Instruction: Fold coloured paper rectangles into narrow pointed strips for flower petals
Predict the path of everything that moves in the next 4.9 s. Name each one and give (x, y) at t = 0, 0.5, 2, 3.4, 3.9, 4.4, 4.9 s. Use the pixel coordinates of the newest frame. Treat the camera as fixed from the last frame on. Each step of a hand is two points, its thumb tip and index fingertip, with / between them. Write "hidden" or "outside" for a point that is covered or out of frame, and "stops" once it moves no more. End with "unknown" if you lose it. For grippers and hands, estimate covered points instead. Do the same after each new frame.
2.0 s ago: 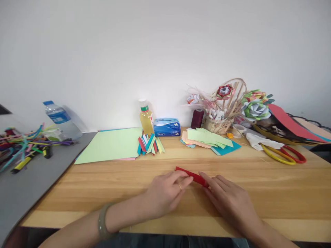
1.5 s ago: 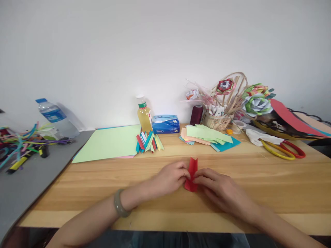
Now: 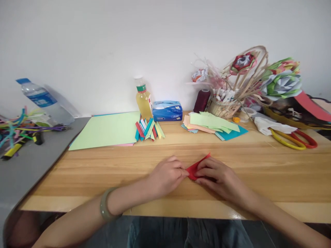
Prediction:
red folded paper rectangle: (197, 167) (196, 166) (196, 163) (201, 164) (204, 171) (205, 178) (205, 180)
left hand: (188, 174)/(190, 176) (188, 175)/(188, 177) (186, 180)/(191, 174) (186, 177)/(187, 175) (184, 177)/(189, 170) stops
right hand: (197, 178)/(195, 179) (196, 172)/(198, 179) (198, 171)/(200, 178) (216, 191)/(198, 176) (202, 196)/(192, 189) (200, 161)/(195, 160) (203, 162)/(197, 161)

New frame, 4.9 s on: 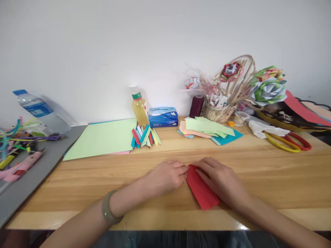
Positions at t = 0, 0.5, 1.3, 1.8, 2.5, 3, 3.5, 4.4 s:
red folded paper rectangle: (202, 187) (199, 189) (198, 189) (199, 189) (195, 190) (195, 190) (187, 167) (188, 170)
left hand: (185, 177)/(187, 174) (188, 172)/(186, 172) (185, 174)/(186, 173) (185, 176)/(186, 173) (185, 177)/(187, 173) (182, 181)/(190, 174) (180, 177)/(183, 178) (178, 184)/(178, 184)
right hand: (199, 168)/(194, 167) (199, 172)/(194, 174) (199, 179)/(193, 177) (198, 178)/(192, 176) (201, 175)/(185, 170) (219, 192)/(206, 190) (197, 177)/(193, 180) (193, 180)/(191, 184)

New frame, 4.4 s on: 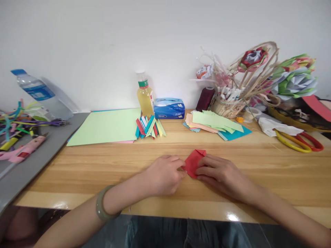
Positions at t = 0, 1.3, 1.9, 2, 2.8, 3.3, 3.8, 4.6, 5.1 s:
red folded paper rectangle: (194, 163) (194, 161) (197, 162) (197, 162) (204, 177) (202, 176) (200, 177) stops
left hand: (183, 176)/(183, 176) (185, 176)/(187, 174) (184, 176)/(183, 173) (184, 174)/(182, 173) (185, 175)/(192, 171) (182, 169)/(191, 173) (183, 170)/(189, 171) (186, 170)/(187, 170) (186, 169)/(189, 168)
right hand: (199, 173)/(196, 177) (196, 168)/(198, 172) (215, 186)/(199, 174) (216, 187)/(200, 175) (206, 159)/(204, 158) (201, 159)/(195, 158) (203, 168)/(194, 164) stops

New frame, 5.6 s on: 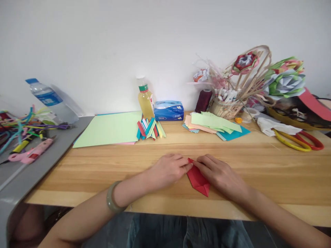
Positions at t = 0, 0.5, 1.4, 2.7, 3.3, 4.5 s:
red folded paper rectangle: (198, 178) (198, 178) (198, 178) (193, 160) (192, 158) (193, 157)
left hand: (186, 170)/(192, 165) (187, 169)/(193, 165) (184, 171)/(193, 164) (189, 167)/(183, 166) (185, 162)/(185, 164) (184, 160)/(185, 162)
right hand: (200, 169)/(194, 168) (200, 169)/(194, 168) (204, 171)/(195, 167) (206, 166)/(201, 163) (205, 163)/(204, 165) (203, 156)/(207, 163)

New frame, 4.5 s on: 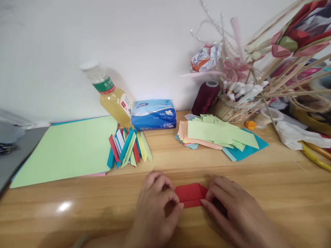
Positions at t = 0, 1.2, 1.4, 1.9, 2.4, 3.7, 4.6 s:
red folded paper rectangle: (189, 195) (191, 195) (190, 197) (189, 200) (190, 201) (194, 218) (188, 207)
left hand: (177, 201)/(178, 207) (176, 199)/(179, 204) (174, 200)/(179, 203) (179, 212)/(185, 209) (171, 220)/(177, 213) (189, 239)/(183, 224) (174, 205)/(174, 214)
right hand: (204, 196)/(210, 206) (207, 193)/(210, 201) (210, 195)/(210, 200) (225, 224)/(202, 207) (236, 224)/(208, 208) (211, 224)/(200, 206) (207, 214)/(206, 220)

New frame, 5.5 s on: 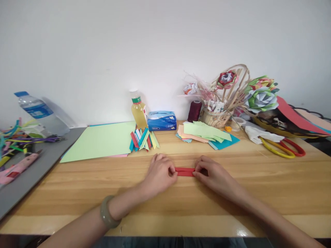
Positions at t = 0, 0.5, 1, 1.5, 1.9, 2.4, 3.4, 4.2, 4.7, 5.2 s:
red folded paper rectangle: (185, 172) (184, 172) (184, 172) (186, 172) (183, 174) (184, 179) (186, 182) stops
left hand: (173, 172)/(173, 176) (174, 174)/(174, 178) (173, 173)/(173, 178) (179, 176)/(186, 173) (177, 175)/(183, 176) (176, 181)/(185, 184) (185, 190)/(190, 174) (181, 187)/(191, 185) (180, 186)/(192, 186) (178, 189)/(191, 187)
right hand: (197, 171)/(197, 177) (195, 170)/(196, 175) (195, 168)/(195, 174) (197, 170)/(193, 170) (191, 189)/(185, 172) (192, 199)/(183, 186) (190, 168)/(193, 172) stops

